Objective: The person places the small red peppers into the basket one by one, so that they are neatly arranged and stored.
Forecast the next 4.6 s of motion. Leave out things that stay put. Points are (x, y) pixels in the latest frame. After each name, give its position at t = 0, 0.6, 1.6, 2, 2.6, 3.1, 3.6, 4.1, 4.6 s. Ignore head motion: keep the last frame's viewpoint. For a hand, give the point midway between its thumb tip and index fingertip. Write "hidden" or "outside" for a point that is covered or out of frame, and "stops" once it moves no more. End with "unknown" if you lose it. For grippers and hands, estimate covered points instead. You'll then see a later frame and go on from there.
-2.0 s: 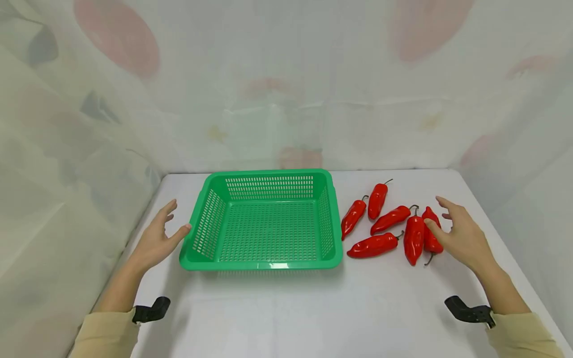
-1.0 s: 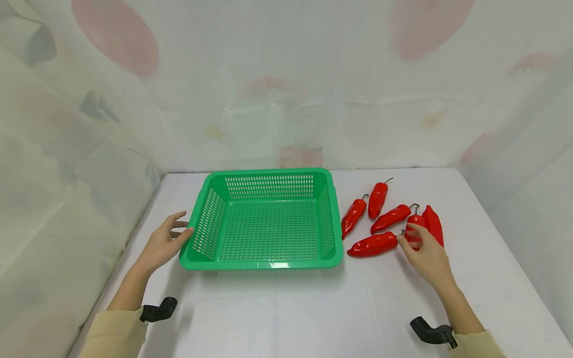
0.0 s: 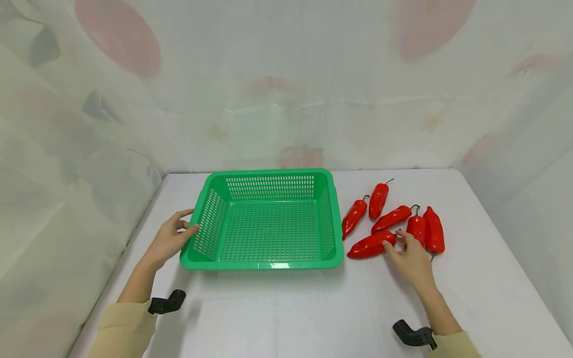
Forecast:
small red pepper: (372, 245) (373, 245) (376, 249) (379, 250) (379, 250) (379, 250) (383, 249) (388, 246) (386, 237)
right hand: (386, 239) (381, 237) (379, 235) (380, 234) (382, 237) (378, 238) (380, 236) (386, 231) (383, 222)

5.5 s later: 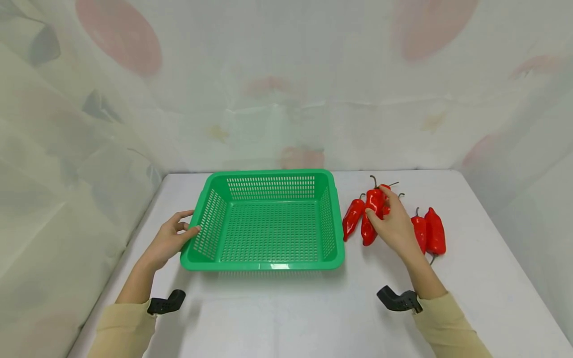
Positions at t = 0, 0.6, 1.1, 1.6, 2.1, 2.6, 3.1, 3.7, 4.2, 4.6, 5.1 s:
small red pepper: (372, 216) (355, 206) (340, 202) (320, 200) (305, 203) (287, 207) (273, 209) (260, 215) (252, 219) (245, 224) (237, 232)
right hand: (370, 200) (352, 190) (336, 184) (315, 181) (298, 184) (280, 189) (265, 191) (253, 197) (246, 202) (240, 208) (231, 217)

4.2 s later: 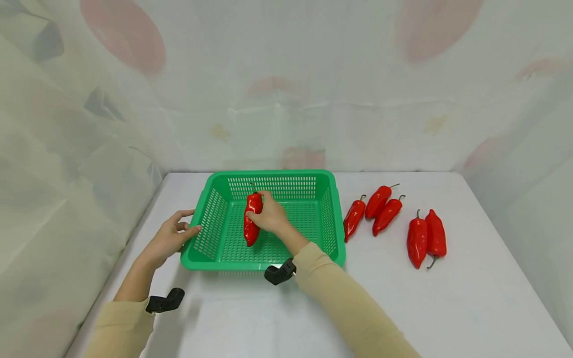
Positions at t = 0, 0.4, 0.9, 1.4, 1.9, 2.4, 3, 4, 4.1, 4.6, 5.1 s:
small red pepper: (252, 219) (246, 223) (237, 232) (233, 236) (232, 236) stops
right hand: (247, 202) (241, 208) (232, 217) (227, 222) (227, 223) (227, 224) (226, 227) (224, 228) (223, 229) (227, 223) (230, 212)

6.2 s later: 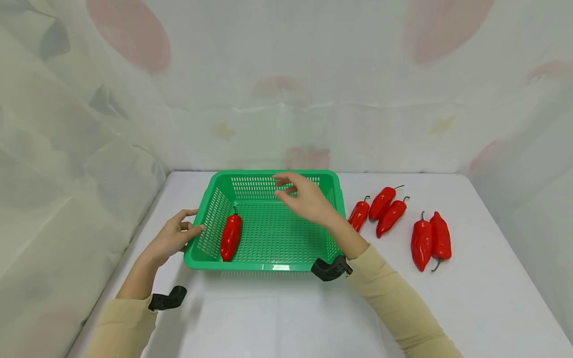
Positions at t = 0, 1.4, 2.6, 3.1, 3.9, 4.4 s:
right hand: (267, 186) (341, 180) (358, 206) (358, 213) stops

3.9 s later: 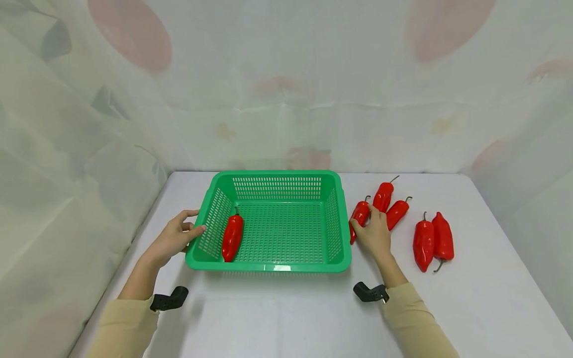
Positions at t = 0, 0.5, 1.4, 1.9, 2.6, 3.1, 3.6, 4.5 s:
small red pepper: (359, 220) (359, 222) (358, 222) (358, 223) (360, 217) (360, 207) (361, 197) (347, 188)
right hand: (356, 214) (357, 214) (356, 210) (357, 211) (359, 205) (358, 195) (358, 184) (343, 172)

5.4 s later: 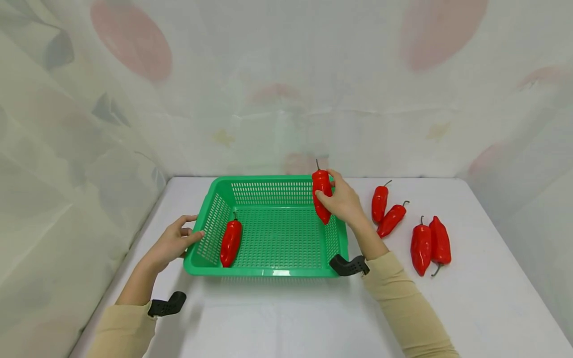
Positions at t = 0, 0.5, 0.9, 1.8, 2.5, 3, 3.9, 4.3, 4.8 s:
small red pepper: (322, 196) (308, 199) (295, 203) (275, 208) (267, 216) (264, 221) (254, 234) (251, 238) (248, 241)
right hand: (317, 181) (302, 183) (289, 187) (268, 192) (261, 199) (257, 204) (247, 220) (244, 223) (241, 228)

